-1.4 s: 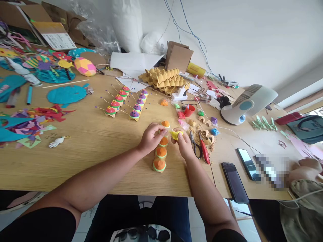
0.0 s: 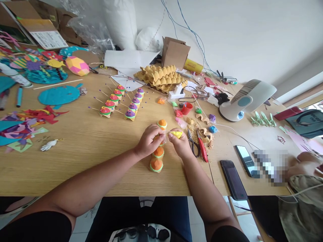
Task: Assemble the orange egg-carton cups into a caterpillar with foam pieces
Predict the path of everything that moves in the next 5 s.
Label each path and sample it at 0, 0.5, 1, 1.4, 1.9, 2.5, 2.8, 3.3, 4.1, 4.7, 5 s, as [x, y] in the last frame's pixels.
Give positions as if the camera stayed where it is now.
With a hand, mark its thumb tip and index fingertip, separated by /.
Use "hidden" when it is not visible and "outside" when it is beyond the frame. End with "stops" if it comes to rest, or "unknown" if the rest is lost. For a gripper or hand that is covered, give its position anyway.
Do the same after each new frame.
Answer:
small bag of yellow clay: [176, 134] [174, 135] [167, 131] [158, 125] [159, 125] [159, 126] [159, 126] [160, 127] [161, 130] [161, 128] [163, 129]
small bag of light green clay: [175, 104] [175, 104] [175, 104] [175, 104] [176, 110] [178, 118] [180, 121] [183, 121] [188, 122] stops
left hand: [165, 135]/[163, 139] [165, 136]/[162, 141] [158, 130]/[160, 134] [149, 122]/[151, 129] [149, 122]/[154, 126] [150, 122]/[152, 129] [151, 123]/[152, 130] [151, 123]/[152, 131] [158, 128]/[158, 134] [164, 132]/[160, 138] [165, 134]/[162, 137]
right hand: [168, 134]/[170, 135] [168, 135]/[169, 137] [172, 133]/[170, 129] [171, 110]/[169, 106] [173, 101]/[172, 101] [175, 109]/[176, 111] [182, 110]/[182, 115] [180, 114]/[180, 117] [159, 135]/[158, 123] [162, 138]/[160, 138] [165, 134]/[164, 139]

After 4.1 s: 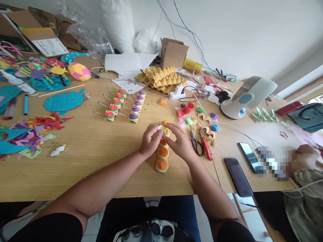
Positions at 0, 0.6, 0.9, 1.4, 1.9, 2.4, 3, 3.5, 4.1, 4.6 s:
small bag of yellow clay: [165, 131] [165, 130] [167, 130] [169, 130] [169, 130] [172, 131] [172, 130] [172, 131] [174, 131] [175, 131]
left hand: [163, 129]/[162, 136] [168, 133]/[165, 139] [169, 135]/[167, 138] [170, 139]/[169, 142] [169, 136]/[165, 139] [166, 135]/[164, 141] [164, 128]/[161, 133] [166, 129]/[162, 127] [166, 129]/[164, 128] [169, 133]/[168, 127]
right hand: [164, 136]/[162, 125] [167, 139]/[165, 139] [169, 135]/[168, 140] [170, 136]/[169, 141] [168, 136]/[165, 136] [169, 136]/[168, 140] [168, 136]/[174, 122] [168, 134]/[170, 124] [173, 130]/[173, 128] [175, 129]/[176, 129]

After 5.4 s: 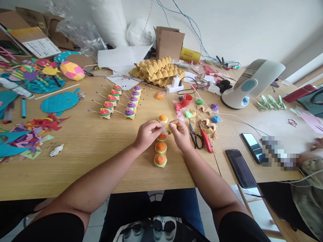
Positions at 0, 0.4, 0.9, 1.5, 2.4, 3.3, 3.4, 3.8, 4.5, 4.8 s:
tiny piece of yellow clay: hidden hidden hidden [150, 114] [160, 118] [164, 120] [166, 121] [167, 122] hidden hidden
left hand: [163, 128]/[163, 129] [162, 125]/[163, 127] [165, 128]/[166, 124] [150, 114]/[149, 116] [165, 127]/[159, 118] [145, 117]/[163, 121] [146, 118]/[165, 123] [150, 122]/[167, 124] [155, 119]/[163, 121] [157, 121]/[162, 122]
right hand: [169, 124]/[170, 127] [169, 124]/[170, 126] [172, 123]/[172, 121] [173, 121]/[174, 122] [168, 125]/[167, 127] [166, 125]/[168, 116] [164, 127]/[166, 119] [168, 124]/[165, 123] [173, 121]/[170, 117] [174, 120]/[171, 118]

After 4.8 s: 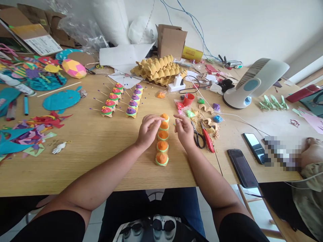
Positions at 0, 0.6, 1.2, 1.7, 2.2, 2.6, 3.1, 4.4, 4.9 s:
orange egg-carton caterpillar strip: [163, 139] [163, 139] [163, 139] [163, 136] [164, 128] stops
left hand: [160, 120]/[164, 121] [161, 121]/[164, 121] [155, 118]/[160, 116] [158, 120]/[159, 113] [153, 117]/[157, 113] [154, 117]/[158, 113] [157, 118]/[158, 114] [169, 129]/[170, 124] [168, 129]/[169, 128]
right hand: [176, 119]/[173, 117] [175, 118]/[173, 118] [172, 121]/[175, 132] [169, 123]/[172, 133] [172, 121]/[172, 129] [171, 121]/[174, 125] [175, 117]/[174, 123] [170, 124]/[171, 133] [169, 126]/[170, 132]

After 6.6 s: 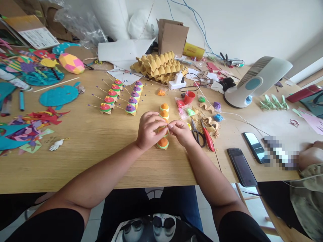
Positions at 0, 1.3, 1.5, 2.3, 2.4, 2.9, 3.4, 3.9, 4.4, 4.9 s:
left hand: [167, 126]/[167, 126] [167, 125]/[167, 126] [165, 121]/[165, 121] [167, 125]/[171, 123] [167, 125]/[170, 121] [164, 120]/[164, 120] [166, 121]/[164, 122] [169, 126]/[168, 126] [165, 123]/[167, 120] [160, 119]/[162, 117]
right hand: [168, 125]/[169, 129] [170, 122]/[171, 125] [178, 116]/[179, 117] [169, 125]/[169, 126] [172, 121]/[172, 125] [175, 118]/[174, 125] [173, 120]/[172, 124] [170, 121]/[172, 134] [171, 122]/[170, 125] [175, 118]/[172, 123]

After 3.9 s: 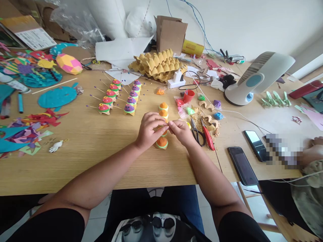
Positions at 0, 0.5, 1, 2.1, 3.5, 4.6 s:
orange egg-carton caterpillar strip: [163, 125] [163, 125] [163, 125] [163, 122] [163, 116] [163, 116]
left hand: [168, 125]/[167, 126] [164, 123]/[166, 119] [158, 119]/[161, 117] [157, 116]/[157, 129] [168, 125]/[168, 121] [166, 122]/[164, 123]
right hand: [168, 121]/[171, 133] [169, 122]/[169, 124] [174, 117]/[171, 122] [170, 117]/[171, 126] [169, 120]/[169, 129] [168, 122]/[168, 126]

